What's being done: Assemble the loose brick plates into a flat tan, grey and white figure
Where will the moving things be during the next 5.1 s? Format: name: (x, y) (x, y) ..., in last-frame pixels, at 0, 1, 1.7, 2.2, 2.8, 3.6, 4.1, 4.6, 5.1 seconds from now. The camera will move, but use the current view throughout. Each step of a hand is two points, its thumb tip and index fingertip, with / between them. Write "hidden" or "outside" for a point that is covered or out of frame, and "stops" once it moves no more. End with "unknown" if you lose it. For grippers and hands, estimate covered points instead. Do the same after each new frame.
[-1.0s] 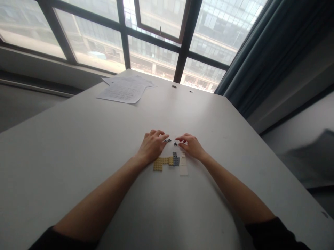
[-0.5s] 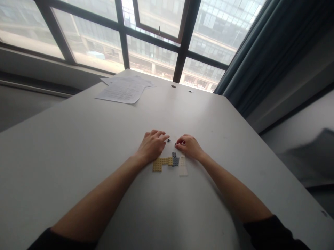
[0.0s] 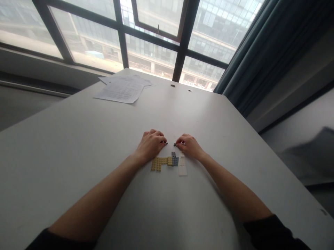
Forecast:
small dark brick piece: (174, 144) (174, 147) (174, 148) (175, 149) (175, 150) (208, 154) (233, 158) stops
small dark brick piece: (166, 144) (170, 148) (172, 149) stops
small dark brick piece: hidden hidden hidden hidden hidden (164, 140) (174, 142) (175, 171) (175, 169)
left hand: (166, 143)/(167, 143) (169, 146)/(169, 150) (170, 148)/(171, 150) (171, 149)/(171, 151) (164, 140)/(164, 142) (163, 140)/(163, 141) (174, 142)/(173, 143) (169, 137)/(167, 138) (167, 143)/(168, 135)
right hand: (177, 145)/(176, 145) (177, 147)/(176, 148) (178, 148)/(176, 149) (178, 150)/(176, 150) (177, 148)/(176, 149) (165, 142)/(164, 141) (174, 142)/(172, 144) (178, 172)/(177, 172) (182, 169)/(181, 159)

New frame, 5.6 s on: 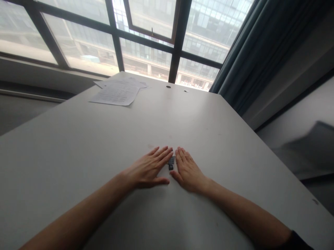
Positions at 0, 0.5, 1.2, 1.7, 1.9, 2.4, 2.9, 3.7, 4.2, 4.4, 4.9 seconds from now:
cluster of tan, grey and white brick plates: (171, 162) (176, 164) (223, 163) (229, 161) (227, 163) (227, 163) (227, 163) (193, 159) (122, 157) (122, 157) (118, 152)
small dark brick piece: (171, 167) (173, 168) (222, 166) (228, 168) (228, 168) (228, 168) (228, 168) (170, 167) (125, 165) (124, 163) hidden
left hand: (169, 183)/(176, 153) (176, 180)/(181, 154) (229, 178)/(223, 154) (228, 164)/(221, 143) (170, 132)/(172, 125) (152, 219)/(165, 170) (154, 214)/(167, 174) (146, 188)/(148, 156) (127, 169)/(123, 143) (125, 165)/(123, 144) (121, 158)/(121, 143)
right hand: (170, 172)/(175, 152) (174, 169)/(178, 151) (222, 168)/(222, 152) (236, 164)/(239, 149) (258, 157)/(252, 149) (189, 211)/(178, 169) (184, 209)/(174, 171) (191, 169)/(187, 151) (127, 161)/(130, 138) (134, 173)/(138, 148) (128, 158)/(132, 139)

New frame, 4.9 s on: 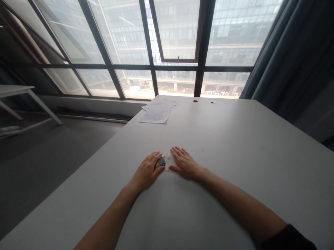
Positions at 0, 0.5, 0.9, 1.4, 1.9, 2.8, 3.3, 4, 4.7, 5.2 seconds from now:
cluster of tan, grey and white brick plates: (163, 162) (166, 160) (167, 155) (171, 155) (171, 155) (205, 158) (198, 155) (204, 153) stops
left hand: (165, 167)/(163, 154) (169, 165)/(168, 153) (171, 159)/(171, 149) (166, 162)/(171, 136) (198, 217)/(204, 178) (198, 154)/(199, 148) (191, 160)/(190, 153) (191, 160)/(193, 155) (197, 164)/(193, 164) (196, 160)/(192, 160)
right hand: (170, 168)/(171, 151) (170, 163)/(168, 153) (194, 164)/(190, 157) (284, 179)/(255, 152) (234, 227)/(219, 183) (198, 171)/(204, 151) (197, 161)/(196, 147) (200, 177)/(197, 169) (205, 169)/(203, 163) (204, 170)/(204, 168)

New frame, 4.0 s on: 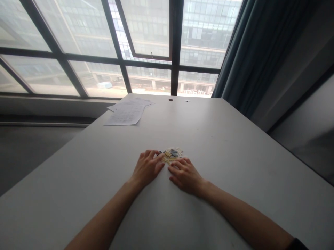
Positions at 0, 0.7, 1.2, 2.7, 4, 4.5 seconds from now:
narrow tan brick strip: hidden (172, 161) (173, 161) (173, 163) (174, 170) (169, 168)
left hand: (162, 162)/(164, 156) (168, 166)/(164, 166) (167, 161)/(163, 162) (167, 166)/(169, 164) (173, 177)/(169, 175) (164, 169)/(165, 167)
right hand: (170, 179)/(168, 171) (176, 169)/(174, 163) (175, 170)/(175, 168) (176, 165)/(177, 163) (177, 165)/(176, 163) (173, 172)/(174, 171)

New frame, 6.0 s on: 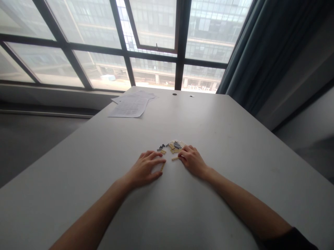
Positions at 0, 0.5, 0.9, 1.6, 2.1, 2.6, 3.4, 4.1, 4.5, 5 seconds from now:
narrow tan brick strip: (175, 159) (175, 164) (173, 165) (175, 166) (173, 168) (166, 168) (163, 167) stops
left hand: (160, 172)/(166, 162) (169, 167)/(169, 161) (169, 167)/(168, 167) (174, 172)/(172, 178) (172, 170)/(169, 177) (161, 175)/(164, 160) (162, 175)/(164, 162) (163, 173)/(164, 157) (162, 170)/(163, 158) (160, 162)/(161, 157)
right hand: (179, 157)/(178, 158) (180, 163)/(178, 164) (178, 163)/(176, 165) (178, 166)/(176, 159) (172, 175)/(173, 159) (166, 176)/(166, 161) (166, 173)/(166, 162) (175, 159)/(174, 152) (181, 152)/(180, 149) (180, 151)/(179, 150)

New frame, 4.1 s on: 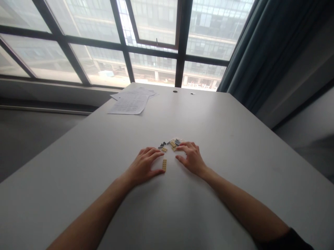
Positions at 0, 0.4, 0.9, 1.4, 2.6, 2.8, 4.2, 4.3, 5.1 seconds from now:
wide tan brick plate: (176, 149) (176, 149) (177, 148) (170, 158) (158, 159) (159, 165) stops
left hand: (164, 171)/(165, 155) (163, 168)/(164, 156) (162, 160)/(162, 154) (170, 161)/(170, 159) (160, 165)/(160, 154) (158, 171)/(159, 159) (160, 163)/(160, 152) stops
right hand: (177, 157)/(176, 150) (182, 150)/(181, 147) (181, 149)/(180, 148) (172, 160)/(174, 159) (171, 167)/(169, 160) (169, 172)/(165, 165) (179, 151)/(176, 144) (180, 148)/(176, 141) (180, 145)/(175, 143)

